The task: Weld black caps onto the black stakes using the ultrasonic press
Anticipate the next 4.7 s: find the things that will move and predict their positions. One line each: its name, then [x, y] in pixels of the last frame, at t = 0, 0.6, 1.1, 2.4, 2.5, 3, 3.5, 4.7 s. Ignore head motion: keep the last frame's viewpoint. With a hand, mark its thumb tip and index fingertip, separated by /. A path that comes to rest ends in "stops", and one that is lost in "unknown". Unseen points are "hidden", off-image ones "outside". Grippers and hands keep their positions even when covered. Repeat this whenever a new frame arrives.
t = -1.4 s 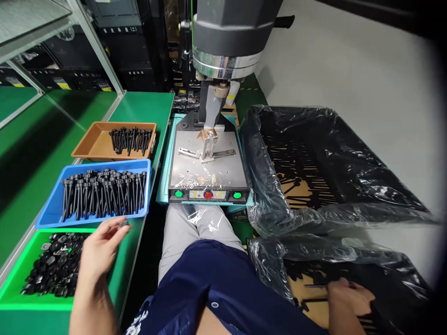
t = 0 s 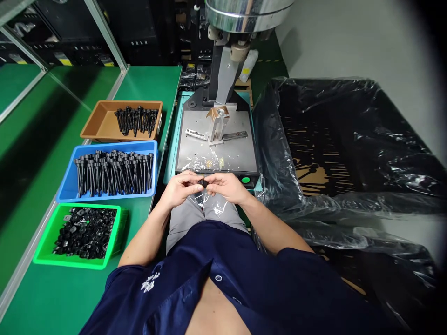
small black cap: [204, 183] [212, 163] [225, 113] [220, 110] stops
black plastic stake: [204, 192] [211, 170] [223, 126] [218, 125] stops
clear plastic film: [200, 164] [200, 164] [200, 164] [200, 164] [200, 164] [200, 164] [223, 134] [221, 117]
left hand: [203, 188]/[204, 178] [202, 183]/[201, 166] [202, 197]/[202, 189] [197, 190]/[197, 184] [197, 188]/[197, 182] [206, 180]/[206, 175] [215, 134]/[212, 118] [209, 105]/[200, 111]
right hand: [205, 187]/[202, 182] [213, 167]/[210, 155] [224, 118]/[223, 109] [240, 141]/[237, 141] [241, 153]/[239, 152] [238, 154]/[237, 156] [228, 126]/[232, 123] [232, 100]/[237, 100]

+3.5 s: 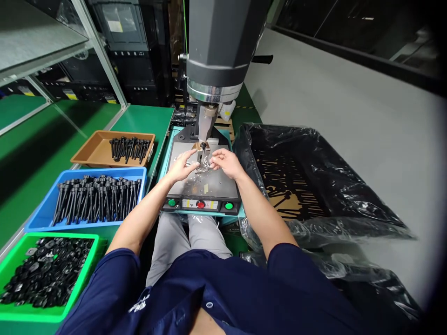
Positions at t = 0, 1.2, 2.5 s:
clear plastic film: [203, 166] [202, 153] [203, 154]
left hand: [199, 164]/[197, 151] [194, 141]/[187, 145] [191, 146]/[187, 145]
right hand: [209, 158]/[213, 156] [213, 138]/[217, 138] [218, 133]/[221, 135]

